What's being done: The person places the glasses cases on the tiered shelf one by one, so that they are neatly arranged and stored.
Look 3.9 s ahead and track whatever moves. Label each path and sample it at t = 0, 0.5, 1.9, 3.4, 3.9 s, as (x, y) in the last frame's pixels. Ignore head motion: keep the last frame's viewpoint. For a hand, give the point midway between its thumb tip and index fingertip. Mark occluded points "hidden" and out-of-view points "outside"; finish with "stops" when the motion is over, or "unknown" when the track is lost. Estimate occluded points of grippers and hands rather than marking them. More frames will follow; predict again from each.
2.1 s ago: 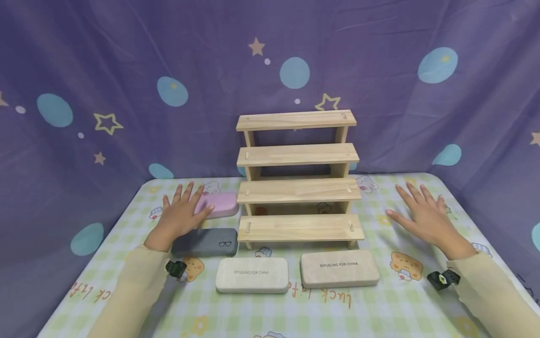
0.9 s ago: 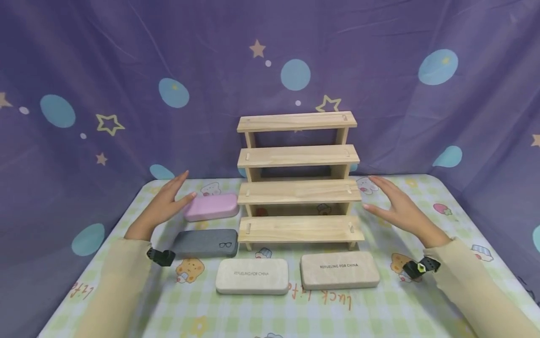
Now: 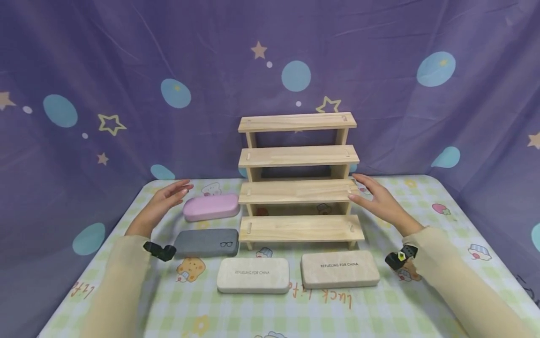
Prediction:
pink glasses case: (211, 207) (211, 207) (212, 207) (206, 204) (197, 186)
left hand: (182, 185) (186, 193) (191, 207) (188, 203) (177, 189)

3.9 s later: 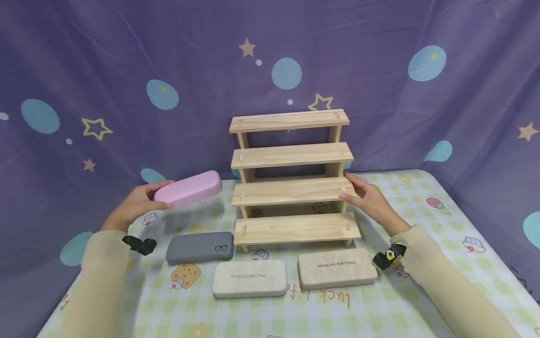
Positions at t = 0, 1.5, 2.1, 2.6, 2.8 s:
pink glasses case: (188, 190) (241, 150) (256, 123) (272, 114) (278, 114)
left hand: (168, 193) (217, 149) (234, 125) (249, 113) (255, 112)

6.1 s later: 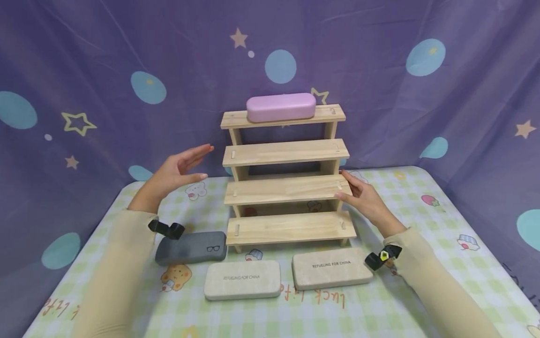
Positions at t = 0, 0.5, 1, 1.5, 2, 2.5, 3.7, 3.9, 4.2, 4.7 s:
dark gray glasses case: (192, 248) (192, 248) (192, 248) (192, 248) (192, 248) (191, 248) (190, 248) (191, 248) (189, 249) (180, 240)
left hand: (202, 161) (186, 195) (179, 222) (171, 237) (165, 238) (168, 243) (169, 248) (169, 248) (166, 250) (156, 241)

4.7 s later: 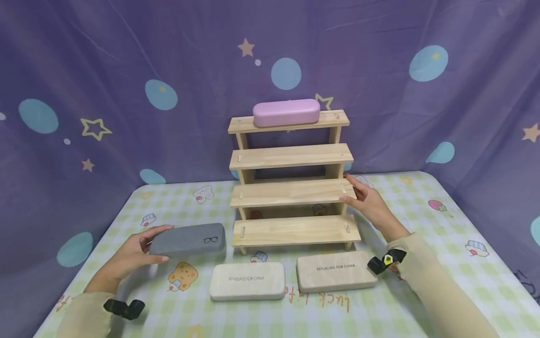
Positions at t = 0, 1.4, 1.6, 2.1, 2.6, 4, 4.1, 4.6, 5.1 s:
dark gray glasses case: (187, 239) (223, 205) (231, 198) (251, 179) (266, 162) (289, 150) stops
left hand: (164, 240) (198, 204) (207, 197) (226, 179) (241, 160) (265, 147) (265, 147) (265, 148) (247, 147)

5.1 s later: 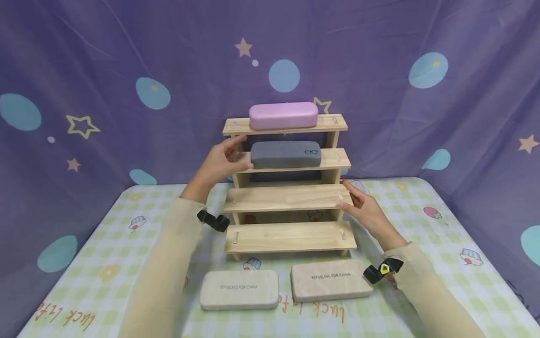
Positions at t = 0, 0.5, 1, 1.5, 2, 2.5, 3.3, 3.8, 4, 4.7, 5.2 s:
left hand: (243, 150) (222, 192) (216, 235) (215, 257) (216, 269) (217, 279) (215, 286) (216, 287) (215, 287) (214, 285) (212, 280)

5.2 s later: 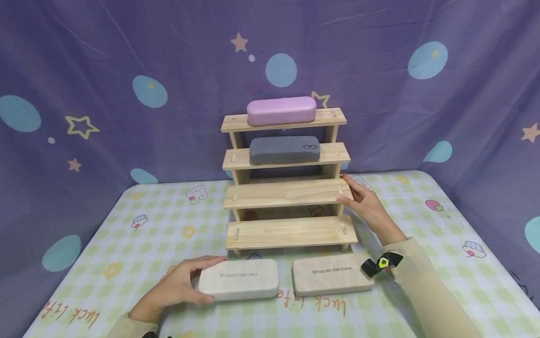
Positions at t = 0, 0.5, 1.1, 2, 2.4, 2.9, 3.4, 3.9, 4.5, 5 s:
off-white glasses case: (239, 280) (233, 261) (246, 236) (276, 198) (285, 191) stops
left hand: (213, 276) (206, 258) (217, 234) (248, 198) (259, 191) (264, 189) (261, 188) (261, 188) (249, 191) (261, 219)

